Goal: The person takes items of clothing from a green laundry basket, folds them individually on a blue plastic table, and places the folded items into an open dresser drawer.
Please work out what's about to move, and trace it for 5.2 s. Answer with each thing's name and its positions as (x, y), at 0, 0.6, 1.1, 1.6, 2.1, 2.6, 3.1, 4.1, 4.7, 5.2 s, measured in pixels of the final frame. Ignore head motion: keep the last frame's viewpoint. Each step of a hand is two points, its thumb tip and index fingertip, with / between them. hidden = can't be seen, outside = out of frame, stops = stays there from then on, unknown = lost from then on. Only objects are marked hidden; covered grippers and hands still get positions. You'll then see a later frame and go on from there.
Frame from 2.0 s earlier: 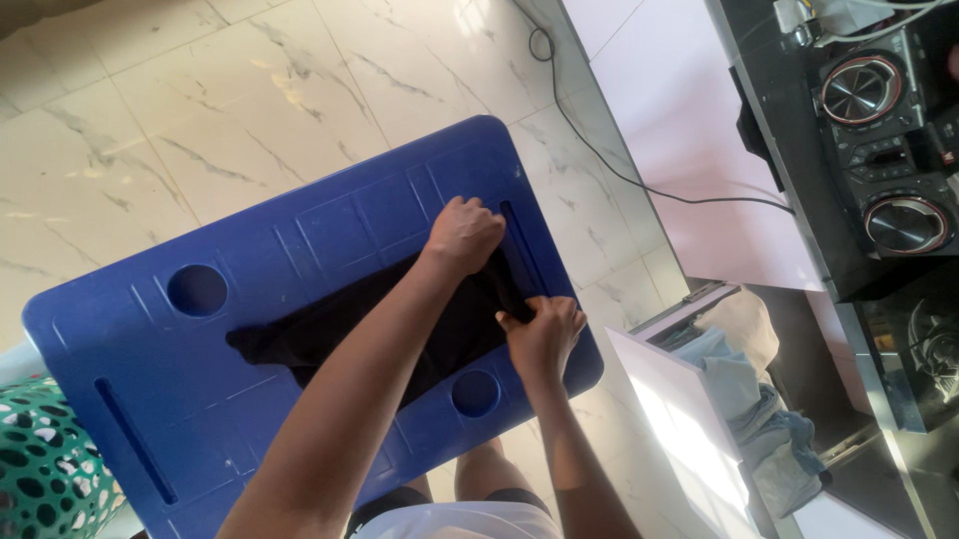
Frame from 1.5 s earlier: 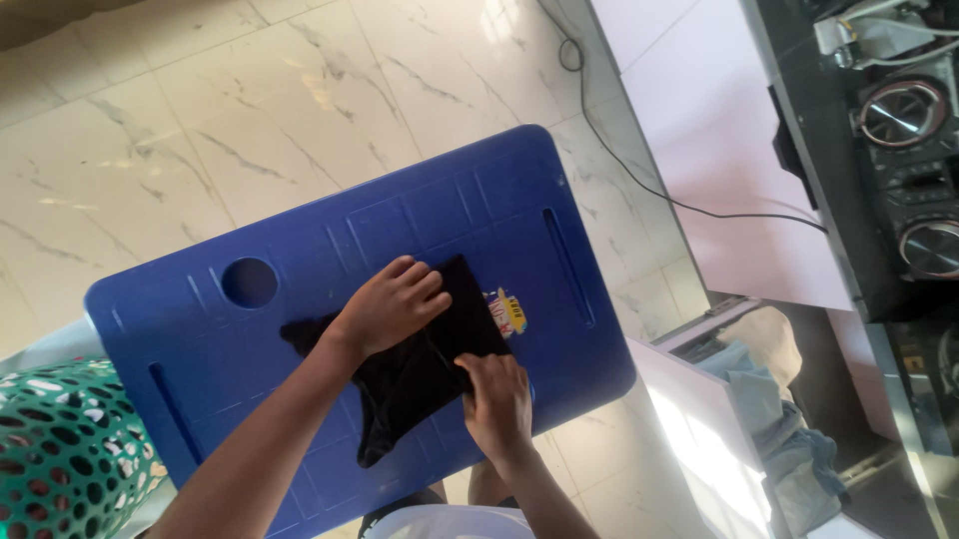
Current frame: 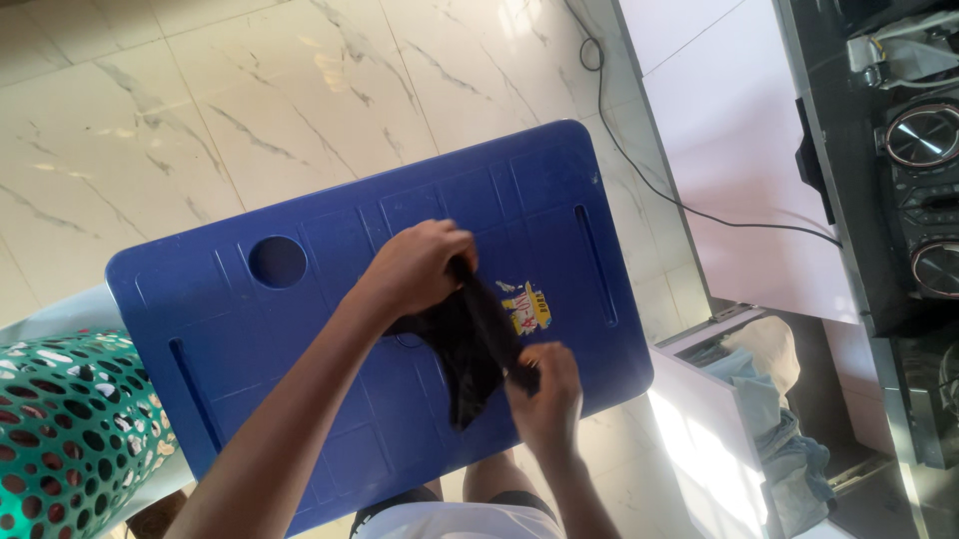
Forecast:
black garment: (468, 341) (454, 340) (461, 347) (460, 379) (590, 452) (730, 493) (791, 472) (829, 497) (768, 463) (807, 476)
left hand: (461, 277)/(466, 269) (406, 312)/(384, 301) (435, 320)/(392, 307) (431, 364)/(416, 356) (538, 421)/(538, 409) (688, 450)/(676, 440) (772, 416)/(768, 410) (836, 457)/(830, 449) (795, 436)/(793, 428) (805, 434)/(802, 426)
right hand: (512, 372)/(521, 364) (466, 405)/(501, 392) (466, 389)/(486, 383) (497, 416)/(509, 384) outside/(639, 479) outside/(769, 522) (805, 532)/(810, 509) (831, 537)/(815, 536) (753, 493)/(735, 499) (824, 523)/(816, 527)

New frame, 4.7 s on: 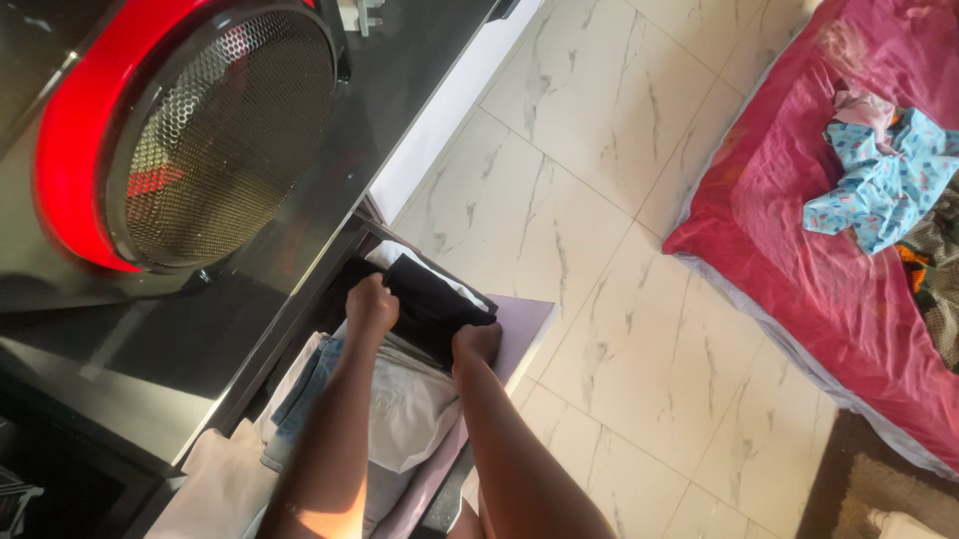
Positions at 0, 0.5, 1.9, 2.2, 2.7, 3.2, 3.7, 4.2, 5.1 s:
black garment: (433, 307) (427, 297) (323, 321) (335, 328) (328, 333) (339, 329) (305, 373) stops
left hand: (387, 290)/(381, 278) (374, 310)/(369, 297) (300, 341)/(294, 313) (324, 339)/(304, 312) (317, 365)/(313, 337) (318, 394)/(318, 354) (323, 415)/(296, 385) (332, 503)/(310, 469) outside
right hand: (473, 330)/(490, 324) (472, 289)/(483, 274) (310, 306)/(318, 303) (323, 309)/(335, 286) (328, 328)/(319, 318) (361, 320)/(359, 324) (333, 352)/(322, 346) (294, 525)/(264, 501) outside

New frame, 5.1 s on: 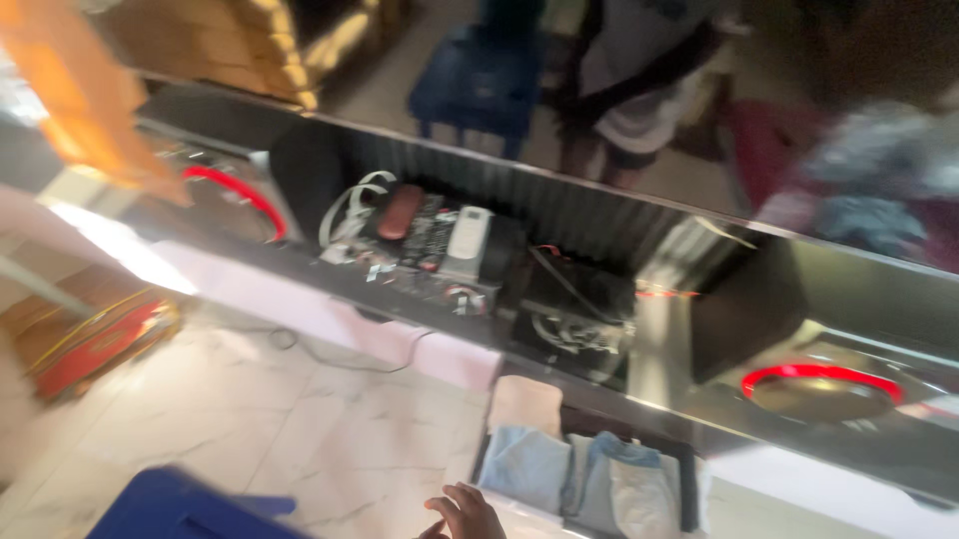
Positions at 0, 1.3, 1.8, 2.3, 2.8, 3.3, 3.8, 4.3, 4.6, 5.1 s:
left hand: (452, 524)/(451, 495) outside outside outside unknown
right hand: (434, 518)/(428, 498) outside outside unknown

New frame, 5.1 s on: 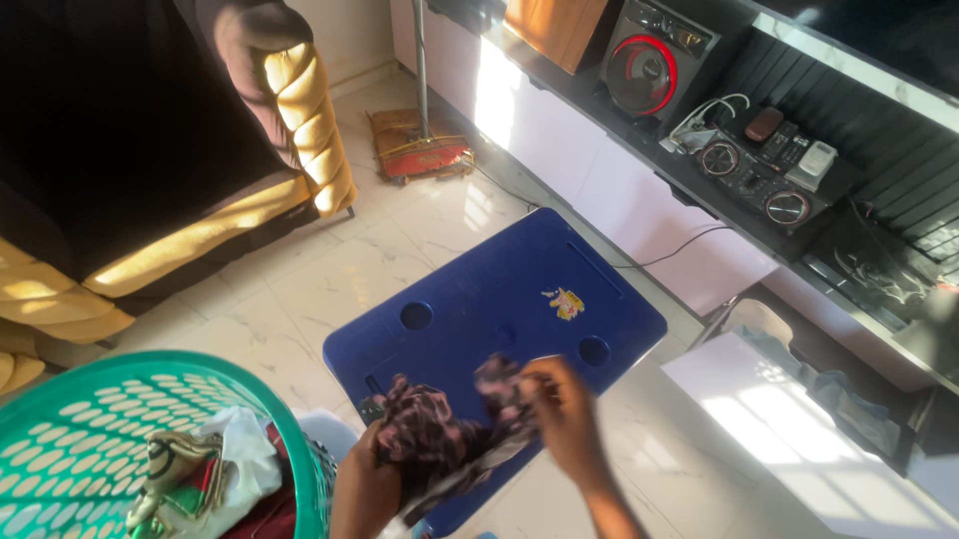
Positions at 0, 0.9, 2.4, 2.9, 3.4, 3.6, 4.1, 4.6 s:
pink and black leopard-print top: (450, 434) (492, 246) (495, 326) (478, 313) (472, 325) (461, 332) (468, 347) (449, 360)
left hand: (390, 447)/(396, 418) (350, 328)/(324, 309) (431, 321)/(419, 330) (408, 296)/(402, 322) (561, 327)/(537, 329) (553, 312)/(531, 319) (497, 363)/(502, 363) (425, 414)/(414, 422)
right hand: (523, 380)/(521, 376) (634, 177)/(631, 172) (528, 265)/(529, 266) (508, 250)/(516, 247) (516, 282)/(519, 278) (496, 294)/(493, 291) (464, 298)/(463, 288) (421, 311)/(428, 296)

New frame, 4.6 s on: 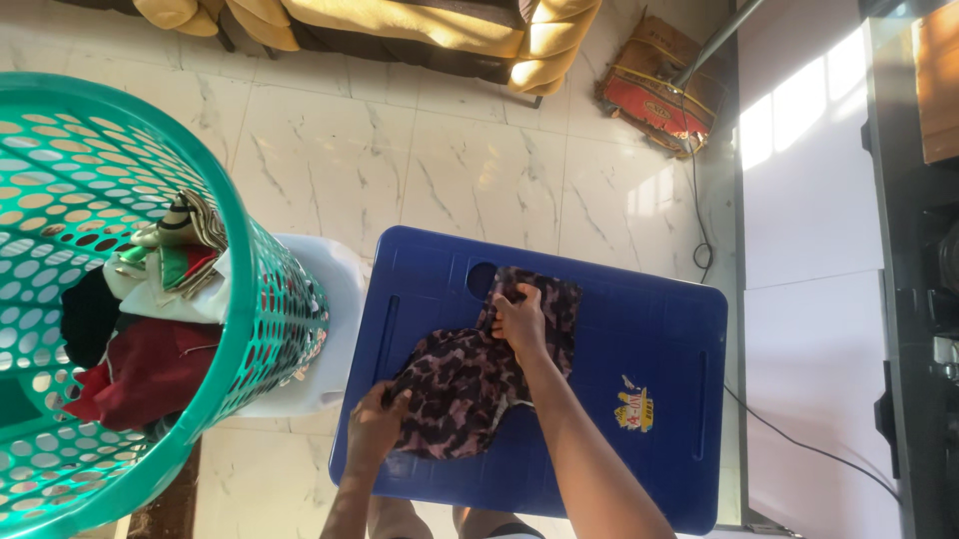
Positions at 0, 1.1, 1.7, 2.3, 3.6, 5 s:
pink and black leopard-print top: (477, 371) (518, 354) (522, 338) (512, 342) (516, 372) (584, 518)
left hand: (409, 394)/(396, 387) (464, 391)/(452, 398) (510, 358)/(497, 316) (484, 393)/(492, 374) (477, 365)/(450, 354) (574, 510)/(567, 477)
right hand: (497, 298)/(518, 287) (501, 398)/(499, 379) (506, 399)/(521, 353) (536, 398)/(529, 380) (488, 398)/(483, 358) outside

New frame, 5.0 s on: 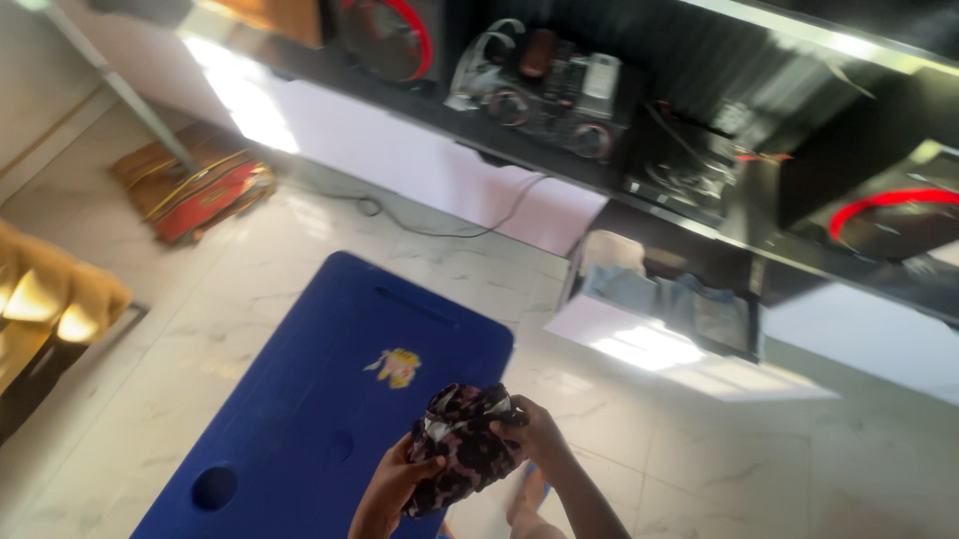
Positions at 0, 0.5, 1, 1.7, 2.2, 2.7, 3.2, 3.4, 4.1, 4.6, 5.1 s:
pink and black leopard-print top: (462, 445) (609, 386) (661, 305) (745, 277) (758, 320) (746, 308) (741, 352) (730, 362) (720, 370) stops
left hand: (447, 456)/(438, 438) (583, 391)/(580, 379) (627, 311)/(623, 305) (715, 294)/(710, 287) (745, 306)/(730, 305) (723, 302)/(719, 300) (740, 348)/(744, 334) (730, 351)/(738, 346) stops
right hand: (491, 426)/(494, 411) (650, 376)/(649, 370) (707, 295)/(706, 295) (768, 268)/(767, 268) (772, 303)/(761, 295) (763, 321)/(776, 307) (720, 346)/(726, 358) (712, 348)/(733, 370) (704, 379)/(736, 369) (708, 375)/(716, 365) (706, 363)/(731, 377)

